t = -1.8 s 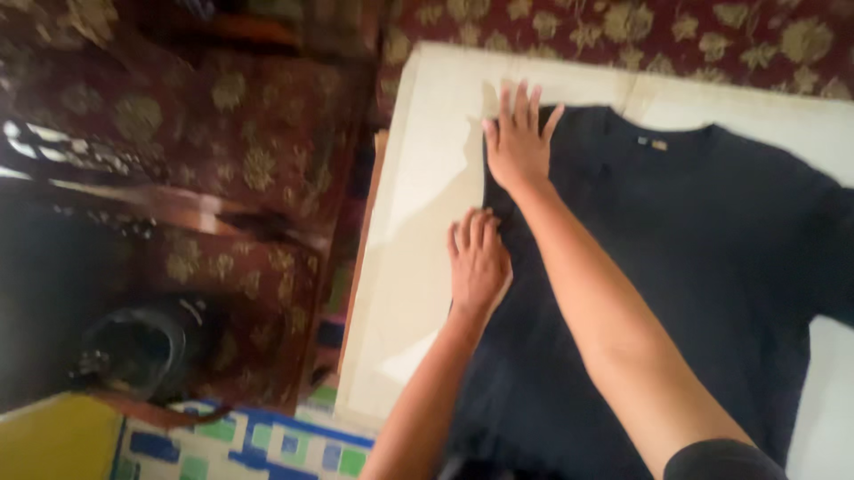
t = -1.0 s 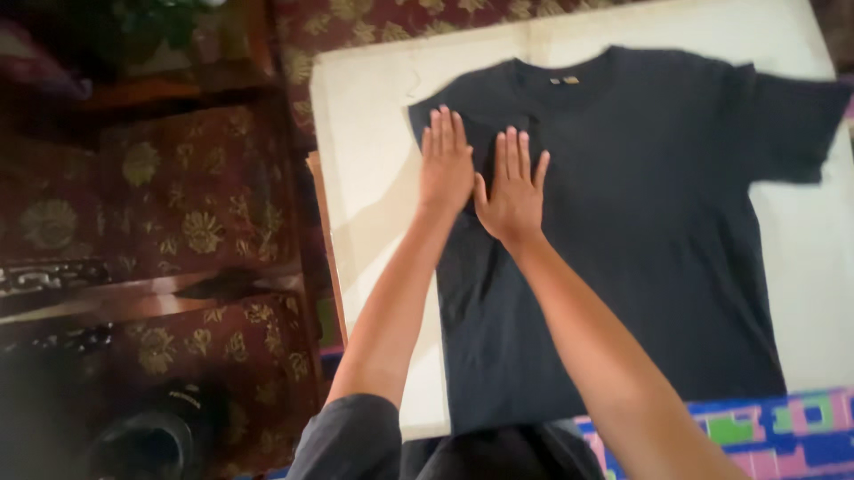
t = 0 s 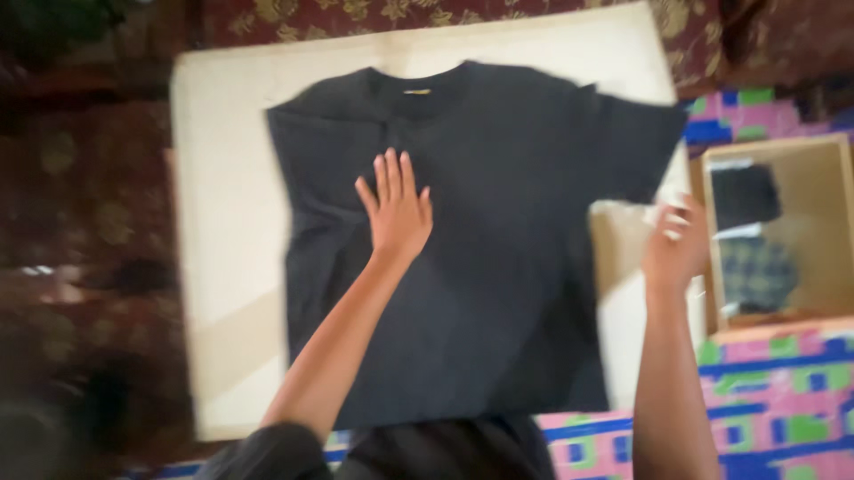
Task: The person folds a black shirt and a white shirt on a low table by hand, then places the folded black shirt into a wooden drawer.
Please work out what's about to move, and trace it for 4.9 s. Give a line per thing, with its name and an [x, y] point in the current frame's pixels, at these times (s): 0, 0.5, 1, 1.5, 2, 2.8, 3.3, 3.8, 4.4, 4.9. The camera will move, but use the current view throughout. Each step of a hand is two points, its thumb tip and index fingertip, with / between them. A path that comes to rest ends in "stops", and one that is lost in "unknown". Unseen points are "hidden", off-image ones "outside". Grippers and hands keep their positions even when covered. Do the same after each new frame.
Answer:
black T-shirt: [447, 240] [414, 351] [408, 344] [399, 333] [402, 334] [401, 329] [407, 303] [411, 329] [412, 315] [465, 261]
left hand: [425, 192]/[401, 156] [489, 282]/[470, 269] [470, 275]/[442, 263] [464, 272]/[436, 263] [463, 278]/[423, 257] [460, 285]/[426, 258] [478, 210]/[451, 181] [490, 332]/[466, 301] [492, 322]/[470, 290] [426, 423]/[436, 407]
right hand: [655, 205]/[689, 190] [533, 261]/[539, 247] [501, 216]/[491, 188] [515, 284]/[530, 258] [507, 268]/[504, 260] [430, 214]/[425, 183] [498, 213]/[508, 176] [481, 197]/[493, 163] [441, 221]/[442, 185] [558, 416]/[560, 385]

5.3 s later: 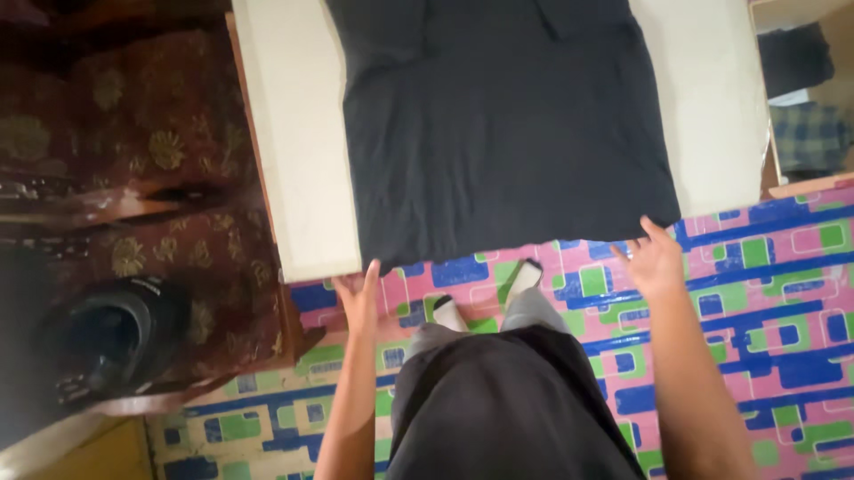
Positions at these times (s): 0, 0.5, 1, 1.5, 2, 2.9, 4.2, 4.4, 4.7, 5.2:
black T-shirt: [507, 100] [503, 104] [502, 151] [490, 138] [463, 95] [439, 107] [471, 196] [458, 207] [470, 212] [469, 216]
left hand: [374, 261]/[333, 259] [396, 273]/[394, 271] [406, 333]/[409, 336] [338, 346]/[334, 313] [267, 78]/[272, 109] [332, 228]/[312, 235] [323, 243]/[300, 248] [305, 186]/[282, 198] [304, 180]/[292, 188] [304, 176]/[278, 169]
right hand: [651, 223]/[645, 213] [654, 220]/[660, 218] [690, 246]/[700, 243] [770, 202]/[762, 182] outside [591, 148]/[615, 141] [641, 182]/[668, 162] [571, 89]/[599, 77] [604, 82]/[617, 83] [610, 92]/[622, 75]

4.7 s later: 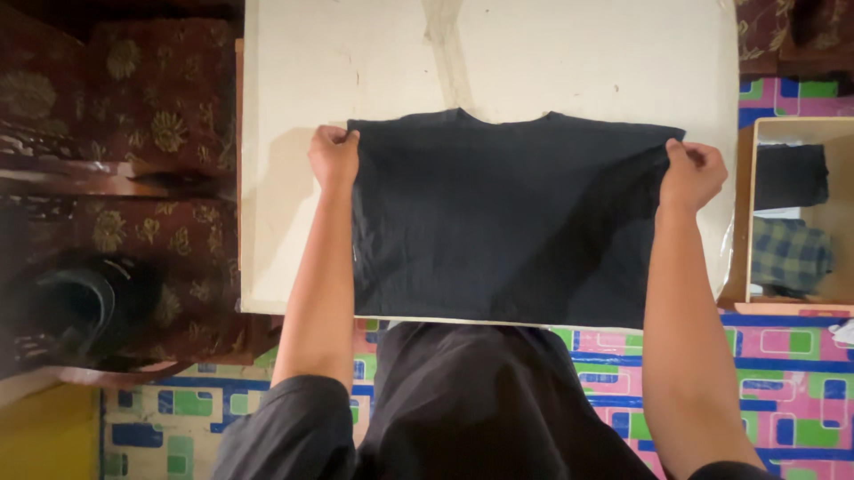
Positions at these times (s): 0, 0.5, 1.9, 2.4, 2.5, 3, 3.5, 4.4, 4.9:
black T-shirt: [504, 220] [508, 224] [478, 192] [470, 147] [465, 147] [472, 151] [494, 150] [450, 275] [443, 234]
left hand: [358, 135]/[344, 138] [364, 132]/[343, 117] [373, 202]/[357, 165] [334, 206]/[318, 171] [349, 207]/[331, 174] [346, 201]/[331, 166] [432, 211]/[425, 174] [339, 188]/[323, 154] [348, 151]/[337, 114]
right hand: [671, 144]/[682, 149] [677, 156]/[695, 146] [573, 215]/[602, 184] [610, 243]/[639, 217] [598, 228]/[630, 205] [588, 239]/[615, 192] [509, 217]/[529, 179] [539, 209]/[577, 177] [482, 186]/[517, 147]

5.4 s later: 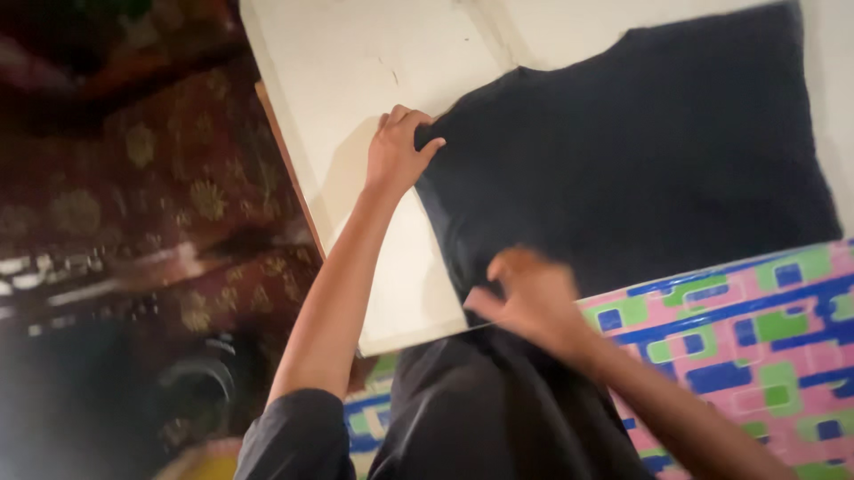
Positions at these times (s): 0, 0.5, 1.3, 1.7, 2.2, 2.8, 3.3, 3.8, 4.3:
black T-shirt: [627, 167] [632, 200] [638, 245] [640, 289] [663, 256] [640, 227] [617, 225] [618, 209] [607, 211]
left hand: [439, 145]/[429, 128] [465, 134]/[455, 121] [607, 128]/[595, 113] [693, 276]/[678, 227] [615, 399]/[612, 386] [579, 349]/[579, 333] [559, 317]/[559, 304] [558, 317]/[556, 295] [561, 324]/[562, 300]
right hand: [475, 296]/[498, 275] [480, 314]/[481, 300] [719, 345]/[729, 314] [746, 371]/[750, 357] [765, 379]/[768, 383] [735, 310]/[756, 303] [701, 287]/[727, 271] [707, 293]/[724, 282] [701, 286]/[718, 277]

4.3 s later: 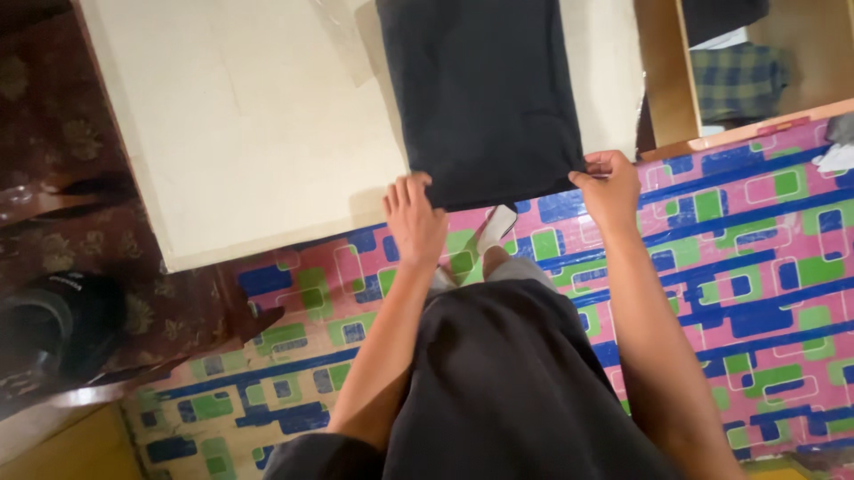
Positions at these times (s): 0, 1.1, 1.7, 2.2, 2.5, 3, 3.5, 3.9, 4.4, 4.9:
black T-shirt: [480, 87] [537, 151] [522, 125] [541, 82] [583, 6] [613, 107] [637, 167] [636, 217] [615, 197] [617, 203]
left hand: [431, 210]/[429, 182] [454, 96]/[439, 91] [478, 72]/[453, 34] [487, 192]/[477, 157] [519, 154]/[521, 139] [560, 241]/[553, 211] [567, 288]/[587, 257] [548, 287]/[546, 298] [544, 224]/[532, 221] [560, 258]/[513, 241]
right hand: [574, 175]/[589, 164] [580, 69]/[609, 63] [543, 42]/outside [607, 179]/[615, 139] [678, 116]/[669, 98] [716, 203]/[697, 179] [752, 257]/[725, 244] [753, 251]/[737, 239] [684, 199]/[704, 160] [681, 233]/[731, 172]

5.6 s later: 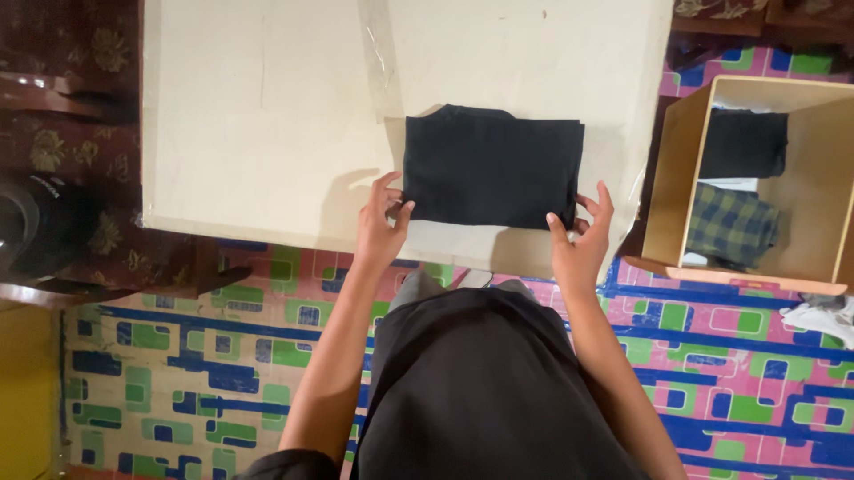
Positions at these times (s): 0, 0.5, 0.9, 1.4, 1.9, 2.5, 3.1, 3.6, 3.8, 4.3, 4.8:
black T-shirt: [492, 169] [489, 175] [489, 176] [485, 169] [474, 154] [466, 64] [460, 30] [448, 94] [453, 184] [579, 311] [735, 240]
left hand: [412, 204]/[399, 172] [409, 214]/[396, 187] [407, 221]/[398, 213] [413, 214]/[389, 187] [396, 175]/[368, 137] [409, 32]/outside outside [396, 85]/[375, 56] [405, 165]/[405, 148] [545, 250]/[547, 240] [656, 221]/[638, 216]
right hand: [549, 219]/[601, 184] [547, 221]/[598, 188] [547, 222]/[597, 188] [541, 218]/[586, 185] [528, 199]/[568, 153] [518, 72]/[557, 42] [507, 38]/[556, 27] [478, 128]/[498, 136] [482, 223]/[493, 221] [603, 372]/[628, 354] [790, 277]/[838, 245]

